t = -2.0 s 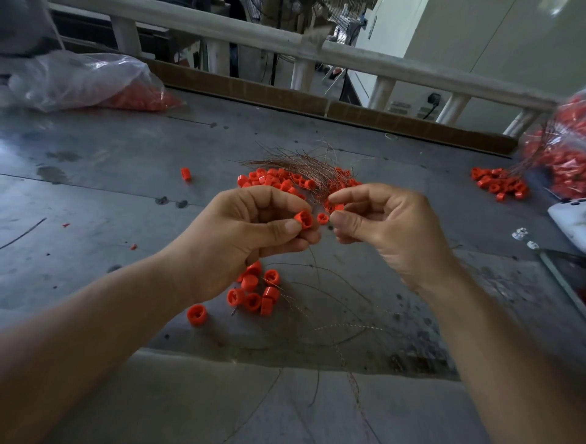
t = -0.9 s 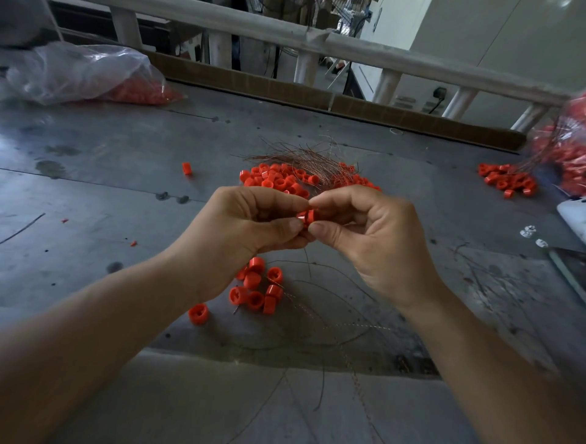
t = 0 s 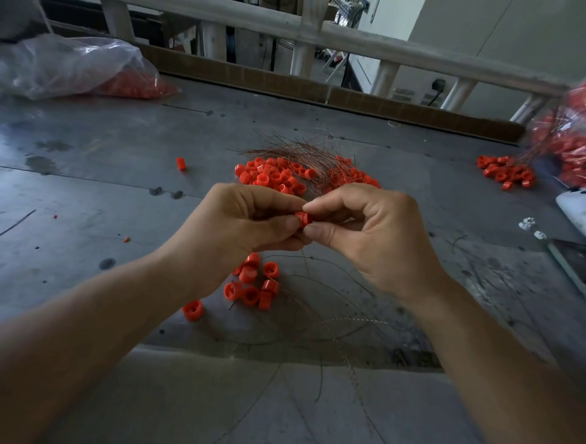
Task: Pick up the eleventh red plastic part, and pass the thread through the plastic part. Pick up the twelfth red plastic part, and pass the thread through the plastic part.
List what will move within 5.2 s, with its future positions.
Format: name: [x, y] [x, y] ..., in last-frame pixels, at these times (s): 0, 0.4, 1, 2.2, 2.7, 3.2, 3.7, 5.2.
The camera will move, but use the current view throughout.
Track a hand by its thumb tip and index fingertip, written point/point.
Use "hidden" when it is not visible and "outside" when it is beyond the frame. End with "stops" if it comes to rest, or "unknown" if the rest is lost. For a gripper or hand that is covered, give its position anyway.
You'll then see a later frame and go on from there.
red plastic cap: [301, 218] [304, 222] [306, 220] [308, 227] [309, 225] [273, 176] hidden hidden
left hand: [299, 230]/[318, 212] [301, 232]/[320, 218] [301, 232]/[328, 219] [321, 253]/[326, 183] [327, 245]/[330, 178] [262, 165]/[295, 158] [254, 190]/[259, 186] [277, 225]/[286, 216]
right hand: [297, 231]/[296, 208] [299, 230]/[299, 208] [300, 227]/[301, 210] [293, 228]/[293, 228] [292, 231]/[292, 231] [301, 235]/[286, 223] [323, 214]/[314, 227] [359, 203]/[362, 215]

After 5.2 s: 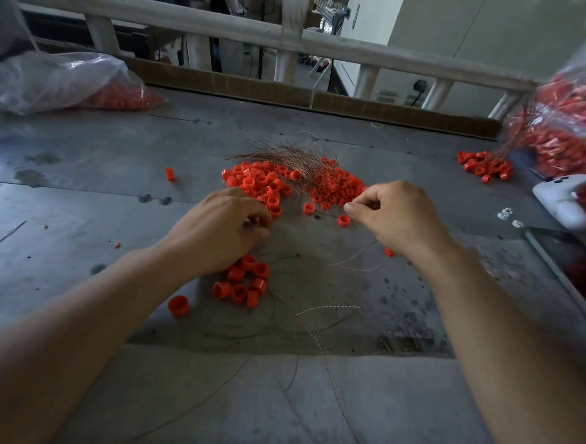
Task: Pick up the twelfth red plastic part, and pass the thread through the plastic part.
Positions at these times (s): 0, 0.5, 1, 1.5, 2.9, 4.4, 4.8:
red plastic cap: hidden hidden hidden [266, 211] [280, 200] [289, 203] [288, 206]
thin twisted wire thread: [353, 256] [350, 261] [353, 256] [330, 170] [301, 205] stops
left hand: [266, 225]/[274, 217] [260, 225]/[265, 223] [260, 215]/[268, 213] [272, 222]/[282, 207] [274, 213]/[295, 192] [270, 214]/[305, 190] [270, 217]/[303, 191]
right hand: [343, 201]/[347, 212] [326, 205]/[322, 199] [324, 204]/[320, 201] [348, 176]/[350, 164] [301, 203]/[302, 202] [307, 206]/[304, 204] [307, 206]/[304, 204]

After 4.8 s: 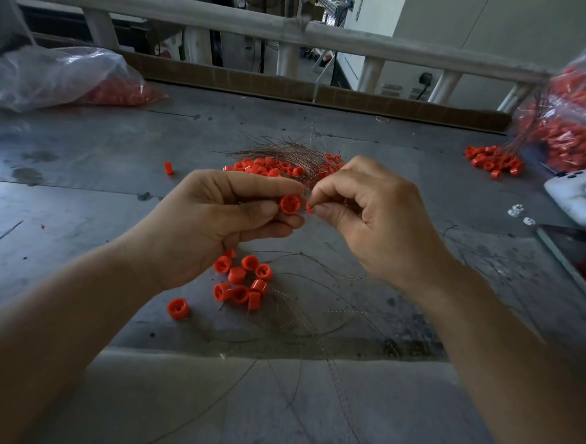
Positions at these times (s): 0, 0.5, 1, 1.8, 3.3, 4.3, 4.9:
red plastic cap: [289, 204] [291, 200] [293, 203] [292, 208] [290, 212] [287, 212] [293, 221]
thin twisted wire thread: [306, 206] [307, 204] [318, 203] [348, 216] [321, 224] hidden hidden
small red plastic insert: hidden hidden hidden [368, 210] [316, 191] [291, 211] hidden
left hand: [271, 217]/[305, 188] [278, 216]/[308, 195] [281, 217]/[308, 200] [276, 222]/[305, 204] [276, 224]/[303, 213] [283, 223]/[296, 204] [288, 232]/[303, 217]
right hand: [310, 204]/[306, 202] [305, 208]/[301, 205] [313, 200]/[328, 194] [361, 209]/[360, 206] [305, 194]/[303, 182] [285, 218]/[283, 190] [289, 224]/[290, 207]

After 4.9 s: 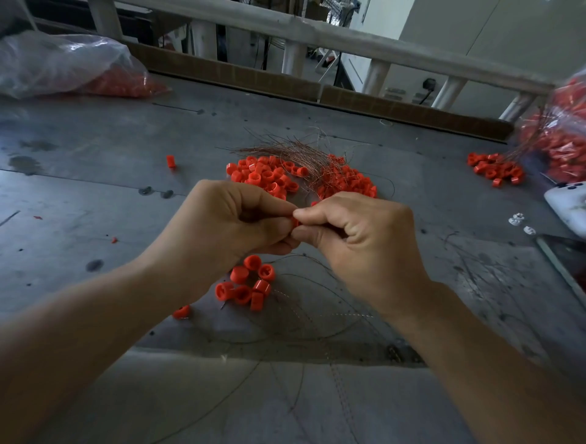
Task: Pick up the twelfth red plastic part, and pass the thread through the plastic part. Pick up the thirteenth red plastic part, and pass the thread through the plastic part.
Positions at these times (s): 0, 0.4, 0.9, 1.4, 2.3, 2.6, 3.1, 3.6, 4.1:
red plastic cap: [295, 222] [297, 218] [300, 228] [296, 226] [262, 253] [252, 262] [244, 266] stops
thin twisted wire thread: hidden hidden hidden hidden [289, 219] [300, 263] [310, 270] hidden hidden
left hand: [292, 233]/[308, 218] [290, 232]/[314, 221] [314, 258]/[323, 194] [322, 253]/[319, 185] [240, 200]/[260, 190] [262, 251]/[272, 246] [260, 207]/[266, 197] [272, 214]/[272, 192] [262, 218]/[263, 218]
right hand: [292, 225]/[293, 208] [286, 227]/[290, 203] [288, 232]/[282, 227] [281, 234]/[280, 230] [313, 217]/[307, 229] [305, 259]/[301, 262] [308, 226]/[317, 236] [330, 205]/[335, 219] [314, 219]/[307, 193]

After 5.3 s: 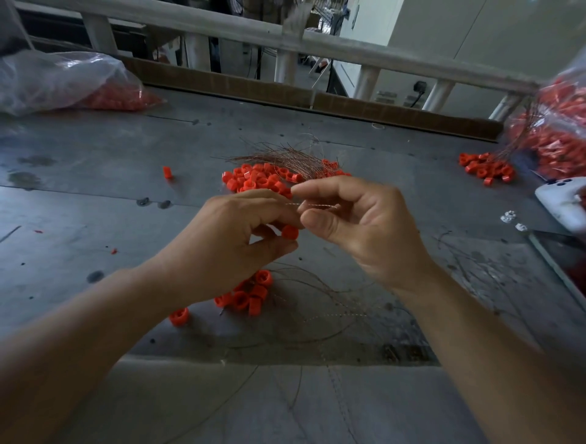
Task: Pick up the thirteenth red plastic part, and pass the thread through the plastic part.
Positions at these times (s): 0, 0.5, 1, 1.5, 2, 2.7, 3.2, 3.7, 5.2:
red plastic cap: [289, 233] [283, 232] [274, 215] [280, 209] [277, 214] [291, 204] [290, 202] [288, 208] [293, 222]
thin twisted wire thread: [313, 205] [349, 168] [419, 138] [318, 190] [297, 210] [306, 208] [307, 207] [307, 208] [341, 223]
left hand: [294, 242]/[310, 223] [289, 242]/[304, 223] [283, 235]/[293, 202] [282, 233]/[293, 201] [293, 240]/[295, 211] [283, 221]/[305, 199] [274, 217]/[303, 196] [286, 225]/[300, 193] [279, 238]/[308, 222]
right hand: [294, 216]/[290, 190] [359, 160]/[358, 158] [432, 122]/[438, 111] [320, 188]/[316, 179] [293, 210]/[298, 213] [301, 213]/[304, 223] [304, 211]/[308, 220] [302, 213]/[308, 220] [348, 212]/[348, 201]

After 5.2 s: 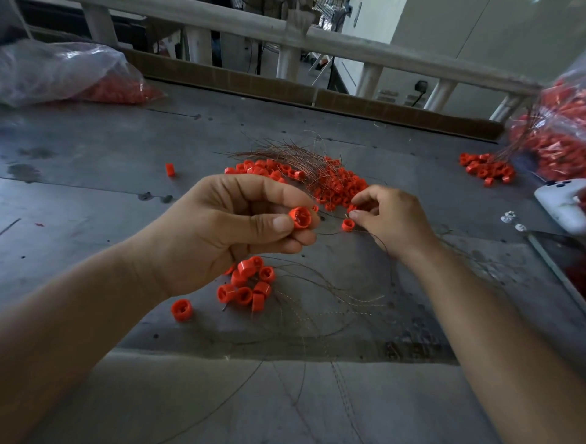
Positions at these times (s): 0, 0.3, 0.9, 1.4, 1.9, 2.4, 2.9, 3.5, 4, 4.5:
red plastic cap: [299, 218] [300, 220] [300, 219] [289, 209] [291, 214] [293, 218] [287, 213] [286, 220] [288, 220] [293, 219]
thin twisted wire thread: [348, 220] [342, 233] [355, 231] [333, 233] [324, 233] [323, 234] hidden hidden hidden hidden
small red plastic insert: [353, 209] [353, 210] [362, 199] [318, 194] [311, 202] [308, 206] [300, 208] [291, 219] [293, 219] hidden
left hand: [285, 234]/[314, 218] [288, 237]/[314, 219] [289, 235]/[315, 218] [282, 224]/[302, 209] [284, 227]/[303, 216] [286, 231]/[312, 211] [282, 227]/[299, 215] [283, 232]/[299, 223] [287, 235]/[302, 220] [285, 235]/[306, 227]
right hand: [349, 210]/[349, 198] [351, 211]/[347, 200] [361, 193]/[355, 194] [320, 208]/[310, 187] [310, 220]/[302, 194] [305, 219]/[298, 195] [298, 220]/[291, 194] [285, 225]/[283, 198] [287, 226]/[287, 204] [282, 228]/[288, 209]

